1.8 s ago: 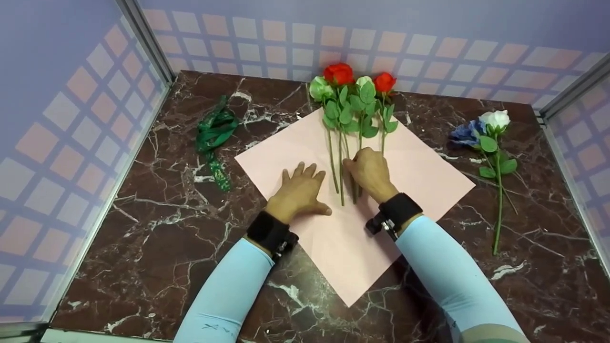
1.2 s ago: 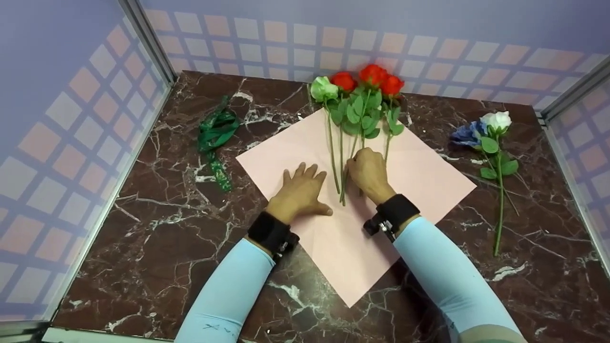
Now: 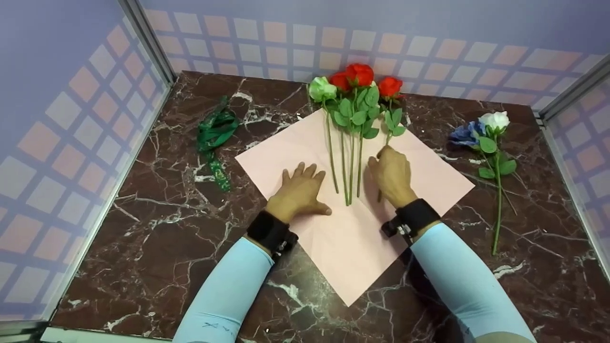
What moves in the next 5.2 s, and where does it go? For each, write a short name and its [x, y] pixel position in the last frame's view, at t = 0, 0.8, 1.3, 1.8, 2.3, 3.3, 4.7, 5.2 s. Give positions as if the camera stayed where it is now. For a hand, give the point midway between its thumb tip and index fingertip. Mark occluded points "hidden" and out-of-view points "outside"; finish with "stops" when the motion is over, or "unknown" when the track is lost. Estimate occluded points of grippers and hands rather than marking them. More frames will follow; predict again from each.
white rose: [498, 167] [498, 167] [498, 167] [502, 168] [501, 167] [513, 152] [377, 127] [377, 127]
right hand: [371, 157] [390, 159] [453, 166] [496, 196] [506, 205] [502, 180] [373, 158] [373, 158]

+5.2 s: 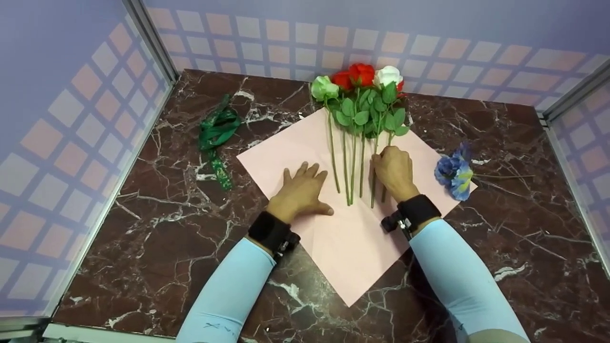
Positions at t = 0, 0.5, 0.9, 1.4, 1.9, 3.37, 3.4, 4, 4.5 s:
blue flower: [457, 174] [457, 174] [457, 174] [457, 174] [460, 175] [374, 77] [374, 78] [380, 84] [378, 84]
right hand: [375, 158] [398, 164] [435, 175] [482, 177] [508, 178] [367, 121] [367, 122] [371, 127] [380, 172]

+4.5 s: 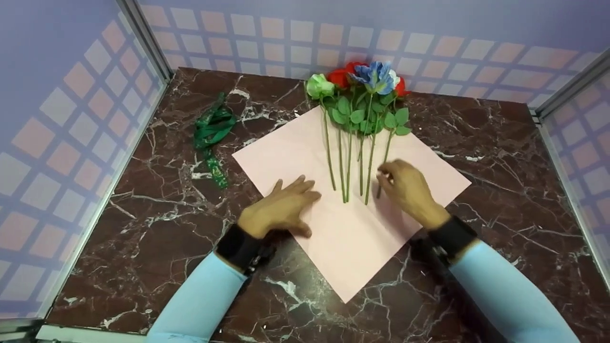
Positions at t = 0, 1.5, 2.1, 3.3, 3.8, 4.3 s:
pink and blue wrapping paper: [350, 188] [352, 189] [352, 179] [351, 169] stops
left hand: [313, 208] [310, 197] [299, 185] [269, 184] [273, 187] [305, 192]
right hand: [376, 169] [404, 212] [412, 194] [414, 197] [412, 198] [401, 192]

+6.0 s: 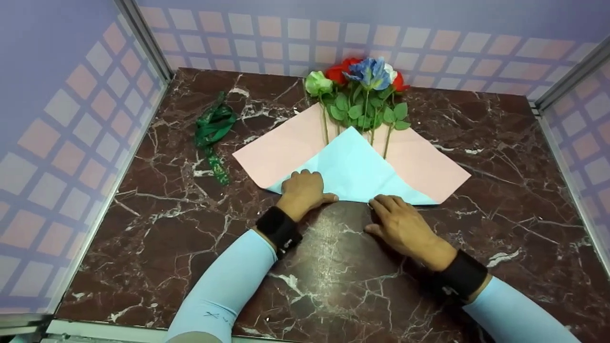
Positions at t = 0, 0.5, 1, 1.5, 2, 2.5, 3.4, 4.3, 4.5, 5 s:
left hand: [321, 189] [262, 187] [334, 202] [278, 195] [282, 162] [263, 152] [269, 144] [283, 169] [290, 167] [305, 163]
right hand: [366, 209] [365, 210] [364, 209] [365, 211] [348, 189] [334, 189] [334, 190] [332, 190] [332, 191] [327, 194]

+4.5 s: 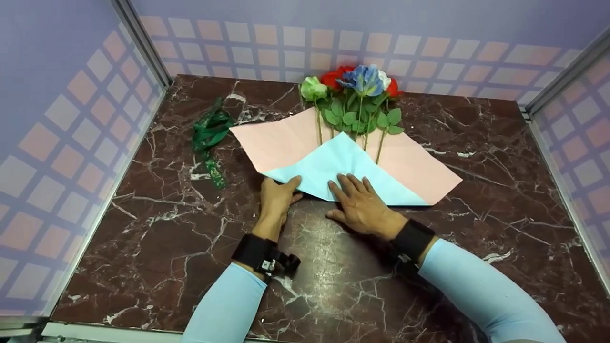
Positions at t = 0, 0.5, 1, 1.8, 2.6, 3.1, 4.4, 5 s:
pink and blue wrapping paper: [345, 167] [348, 165] [365, 161] [372, 159] stops
left hand: [285, 170] [299, 166] [332, 154] [356, 169] [333, 185] [332, 185] [329, 187] [324, 195]
right hand: [326, 193] [321, 197] [327, 190] [365, 177] [376, 160] [386, 160] [382, 172] [338, 194]

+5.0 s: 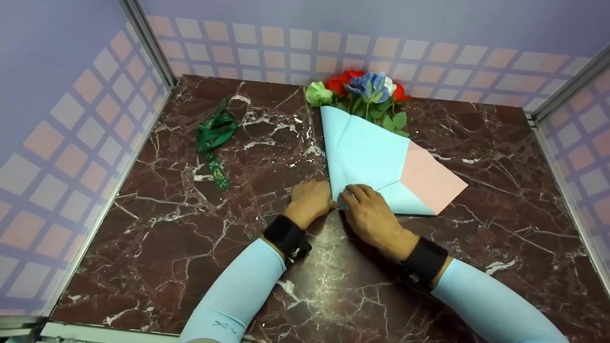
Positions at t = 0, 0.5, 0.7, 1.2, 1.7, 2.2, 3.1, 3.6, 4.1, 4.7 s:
pink and blue wrapping paper: [376, 167] [377, 176] [377, 177] [377, 176] [377, 177] [376, 176] [377, 176] stops
left hand: [328, 199] [331, 207] [330, 198] [325, 188] [325, 185] [321, 174] [323, 175] [322, 170] [328, 193] [326, 182]
right hand: [342, 199] [339, 219] [338, 220] [336, 220] [335, 219] [336, 218] [334, 217] [335, 220] [340, 226] [340, 226]

